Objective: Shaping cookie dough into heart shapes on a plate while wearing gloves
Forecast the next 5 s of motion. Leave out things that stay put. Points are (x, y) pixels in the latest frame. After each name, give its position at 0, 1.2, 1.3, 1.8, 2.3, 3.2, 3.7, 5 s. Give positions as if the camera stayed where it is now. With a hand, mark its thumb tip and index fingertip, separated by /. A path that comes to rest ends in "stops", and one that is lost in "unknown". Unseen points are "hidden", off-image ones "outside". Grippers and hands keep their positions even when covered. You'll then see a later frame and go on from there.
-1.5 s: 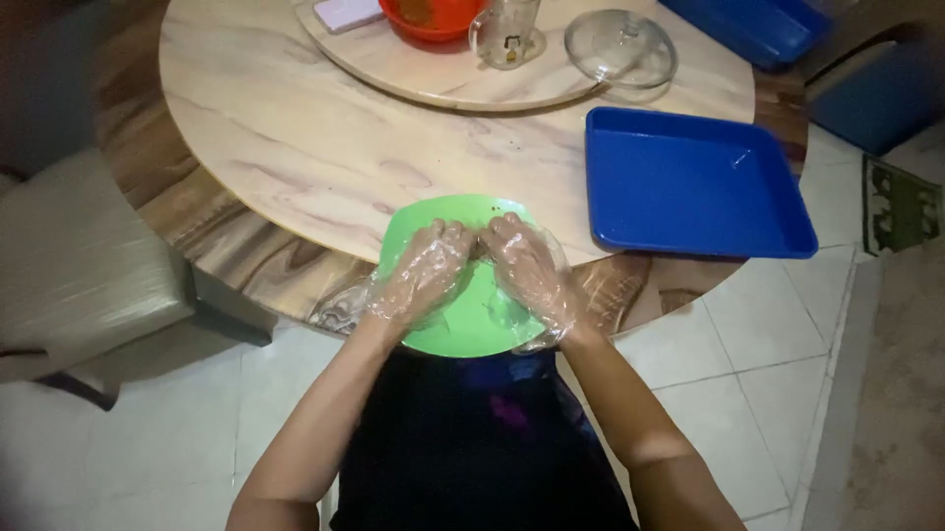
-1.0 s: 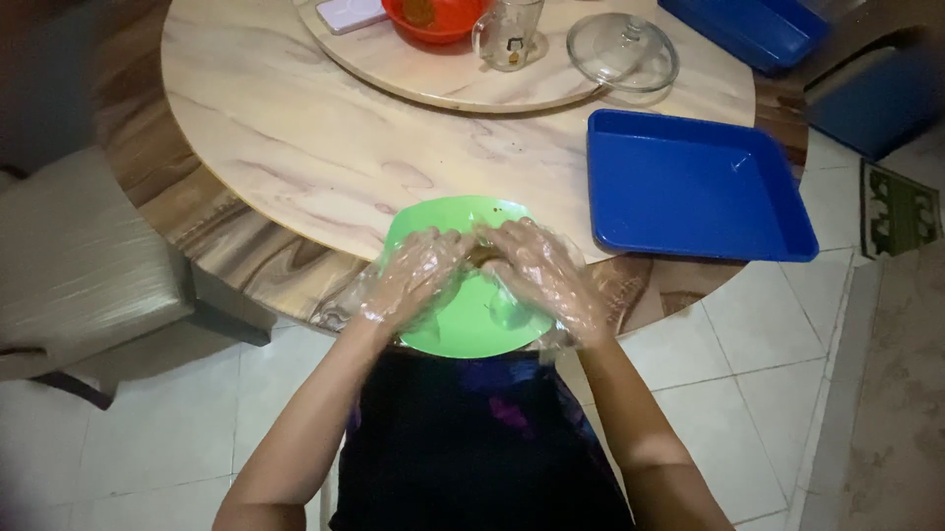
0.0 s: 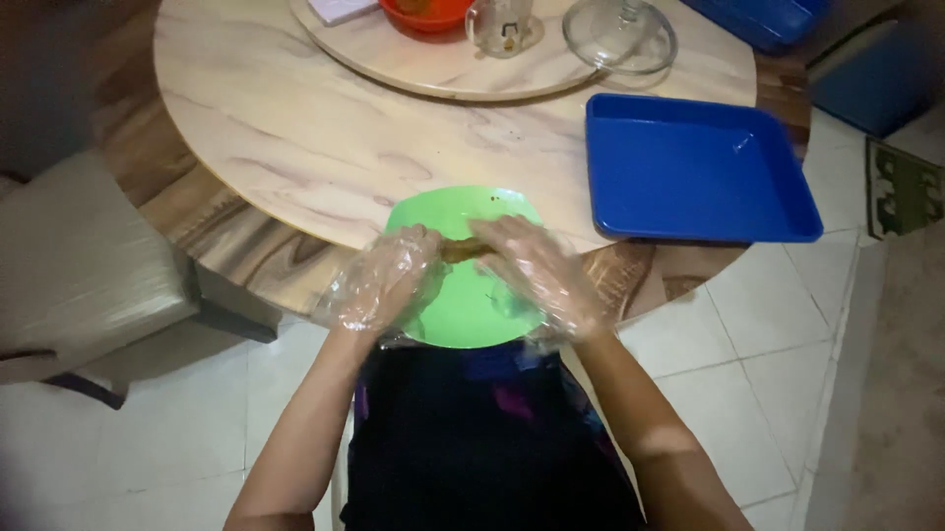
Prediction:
brown cookie dough: (459, 249) (460, 252) (461, 252) (467, 261) (474, 251) (468, 250) (473, 251) (477, 235)
left hand: (414, 264)/(439, 261) (464, 278)/(457, 254) (461, 274)/(458, 259) (461, 254)/(460, 253) (476, 266)/(466, 241) (454, 259)/(469, 231) (456, 262)/(462, 239) (478, 230)/(480, 220)
right hand: (472, 261)/(462, 245) (458, 270)/(458, 251) (466, 266)/(461, 251) (466, 264)/(451, 237) (486, 264)/(473, 237) (479, 252)/(472, 238) (483, 273)/(478, 229) (474, 241)/(471, 210)

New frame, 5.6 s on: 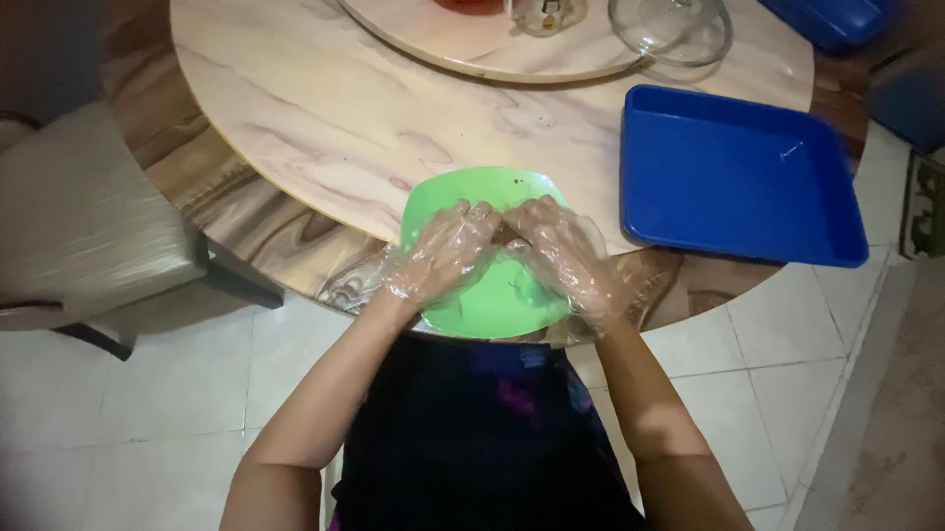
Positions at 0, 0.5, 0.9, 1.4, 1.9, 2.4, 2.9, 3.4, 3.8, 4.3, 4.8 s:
left hand: (491, 239)/(493, 233) (490, 236)/(488, 233) (456, 262)/(458, 234) (468, 244)/(468, 235) (485, 250)/(488, 241) (480, 239)/(485, 234) (473, 240)/(475, 243) (459, 257)/(472, 239) (454, 229)/(467, 213) (478, 242)/(489, 229) (484, 252)/(484, 246)
right hand: (506, 248)/(501, 223) (513, 248)/(512, 240) (540, 244)/(532, 222) (530, 232)/(525, 232) (506, 236)/(492, 223) (506, 232)/(497, 234) (505, 247)/(515, 236) (525, 273)/(515, 240) (543, 218)/(521, 205) (495, 255)/(491, 227) (503, 247)/(501, 246)

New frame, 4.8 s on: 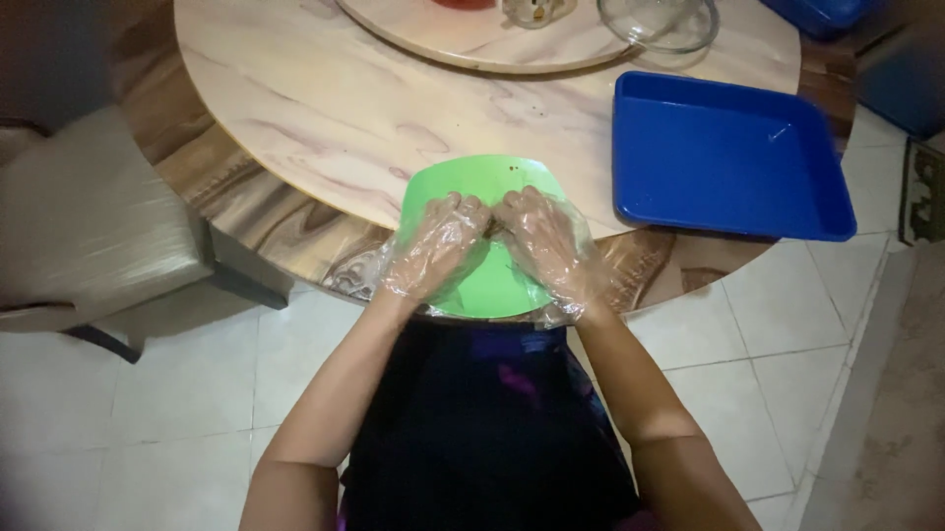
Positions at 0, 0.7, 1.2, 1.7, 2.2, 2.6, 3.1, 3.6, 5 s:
brown cookie dough: (492, 226) (494, 224) (492, 226) (508, 222) (510, 217) (511, 219) (510, 221) (509, 222) (479, 197)
green plastic plate: (487, 236) (487, 236) (487, 236) (487, 236) (490, 235) (491, 235) (490, 236) (490, 237) (478, 213)
left hand: (482, 237)/(482, 231) (492, 235)/(490, 226) (470, 247)/(484, 226) (493, 226)/(483, 222) (503, 232)/(494, 208) (496, 241)/(491, 213) (494, 242)/(490, 214) (491, 242)/(493, 211) (473, 215)/(468, 207)
right hand: (500, 230)/(498, 229) (498, 236)/(488, 212) (501, 224)/(498, 223) (549, 125)/(557, 85) (509, 136)/(517, 109) (505, 150)/(500, 137) (500, 169)/(495, 166) (504, 172)/(506, 178) (472, 207)/(474, 200)

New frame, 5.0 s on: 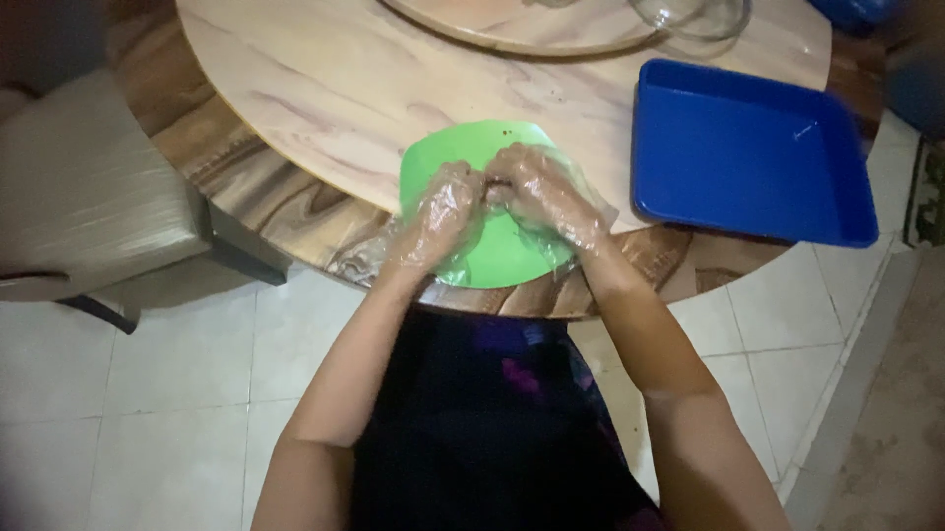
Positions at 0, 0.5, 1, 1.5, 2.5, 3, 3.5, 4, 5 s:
brown cookie dough: (492, 187) (494, 209) (504, 185) (513, 188) (492, 190) (493, 196) (487, 200) (496, 198) (507, 192)
left hand: (484, 206)/(479, 198) (483, 182)/(464, 175) (504, 212)/(504, 192) (492, 187)/(502, 194) (477, 207)/(477, 195) (477, 206)/(493, 182) (478, 207)/(469, 196) (485, 210)/(487, 195) (491, 208)/(488, 195)
right hand: (485, 198)/(487, 191) (500, 235)/(468, 172) (483, 216)/(484, 172) (498, 205)/(503, 190) (493, 194)/(488, 177) (507, 208)/(491, 173) (496, 177)/(500, 182) (492, 214)/(489, 186) (514, 205)/(506, 187)

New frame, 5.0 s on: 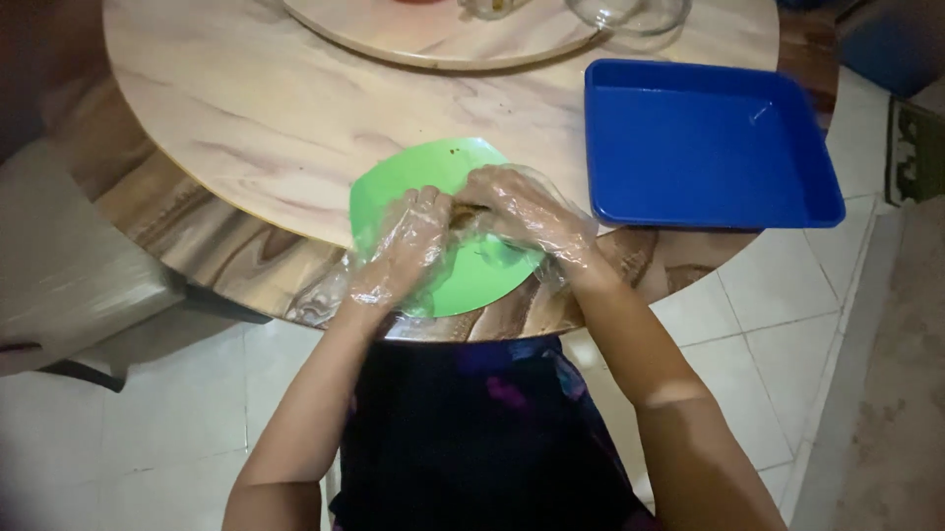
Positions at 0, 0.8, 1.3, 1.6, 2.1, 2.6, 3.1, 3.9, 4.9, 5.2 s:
brown cookie dough: (462, 215) (456, 219) (456, 216) (458, 214) (449, 218) (450, 218) (451, 218) (443, 208) (459, 213) (459, 222)
left hand: (451, 232)/(445, 220) (439, 236)/(443, 215) (446, 230)/(441, 221) (438, 236)/(437, 216) (412, 233)/(415, 222) (413, 222)/(419, 216) (400, 218)/(407, 220) (437, 219)/(436, 214) (453, 222)/(439, 225) (455, 197)/(440, 213)
right hand: (468, 229)/(459, 212) (465, 217)/(447, 190) (465, 225)/(467, 209) (448, 226)/(463, 208) (477, 217)/(481, 217) (484, 214)/(480, 210) (481, 205)/(474, 195) (452, 221)/(438, 207) (473, 213)/(472, 200) (457, 247)/(435, 184)

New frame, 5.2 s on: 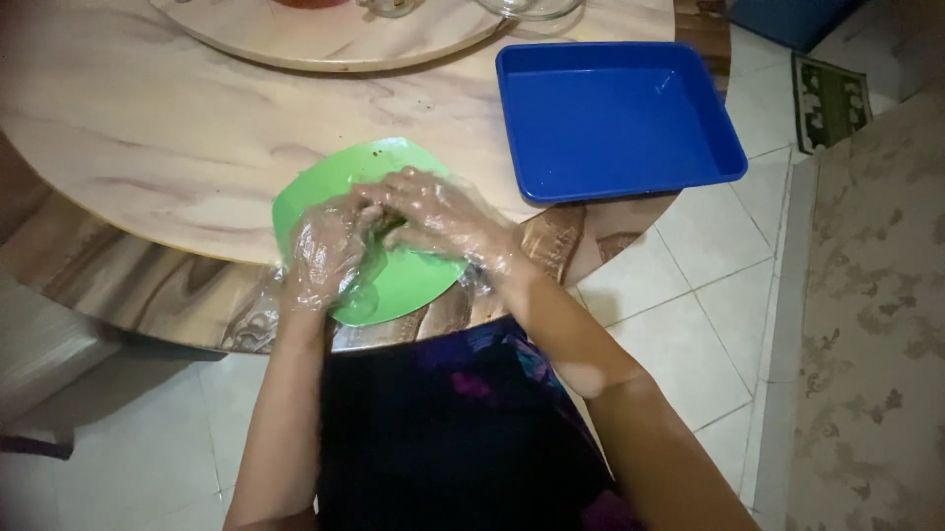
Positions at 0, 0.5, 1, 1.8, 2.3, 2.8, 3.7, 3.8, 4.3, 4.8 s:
left hand: (379, 198)/(369, 217) (370, 238)/(369, 231) (368, 230)/(368, 224) (361, 240)/(364, 231) (360, 235)/(365, 232) (359, 239)/(366, 232) (364, 235)/(368, 230) (372, 234)/(369, 231) (367, 235)/(368, 230) (367, 241)/(368, 227)
right hand: (386, 248)/(355, 188) (381, 224)/(383, 218) (383, 264)/(362, 210) (378, 237)/(375, 218) (374, 246)/(381, 221) (377, 246)/(381, 216) (373, 233)/(379, 218) (376, 232)/(378, 213) (373, 233)/(374, 224) (376, 224)/(385, 209)

